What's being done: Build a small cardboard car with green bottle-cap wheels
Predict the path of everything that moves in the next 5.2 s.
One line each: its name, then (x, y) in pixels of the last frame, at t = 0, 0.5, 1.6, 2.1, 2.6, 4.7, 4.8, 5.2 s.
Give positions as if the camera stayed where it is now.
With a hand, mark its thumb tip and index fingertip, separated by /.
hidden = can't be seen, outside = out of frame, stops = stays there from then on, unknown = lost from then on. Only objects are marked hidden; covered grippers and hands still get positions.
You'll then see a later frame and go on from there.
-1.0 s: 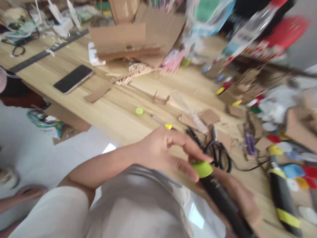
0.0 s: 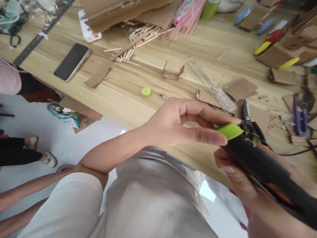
green bottle cap: (230, 131) (223, 128) (208, 130) (183, 126) (154, 113) (133, 96) (132, 96) (136, 99)
black hot glue gun: (272, 177) (263, 172) (257, 176) (280, 155) (261, 158) hidden (292, 179) (292, 179)
left hand: (252, 153)/(240, 132) (248, 140)/(226, 125) (221, 143)/(214, 123) (193, 135)/(195, 120) (158, 116)/(157, 108) (131, 94)/(130, 91) (129, 94)/(130, 91) (133, 98)/(136, 96)
right hand: (217, 156)/(211, 153) (213, 160)/(208, 157) (225, 165)/(213, 167) (250, 153)/(265, 147) (270, 161)/(259, 147) unknown

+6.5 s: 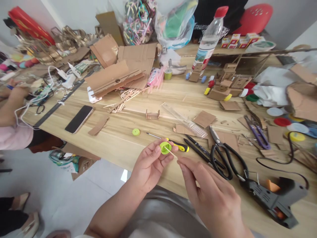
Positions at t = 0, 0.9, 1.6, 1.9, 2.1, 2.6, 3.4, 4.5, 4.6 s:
green bottle cap: (165, 148) (171, 153) (169, 156) (167, 148) (167, 145) (159, 141) (149, 136) (160, 145) (163, 146)
thin wooden stick: (173, 155) (182, 163) (179, 165) (176, 158) (175, 161) (158, 152) (147, 145) (161, 155) (165, 158)
left hand: (164, 145)/(165, 142) (173, 157)/(170, 148) (168, 158)/(169, 151) (167, 148)/(167, 143) (167, 142)/(168, 138) (152, 143)/(156, 129) (143, 140)/(147, 129) (155, 147)/(159, 132) (159, 148)/(163, 133)
right hand: (182, 164)/(175, 164) (184, 165)/(177, 164) (179, 162)/(173, 165) (180, 165)/(176, 158) (186, 173)/(184, 167) (267, 211)/(249, 194) (285, 183)/(265, 180) (294, 192)/(264, 181) (301, 195)/(271, 182)

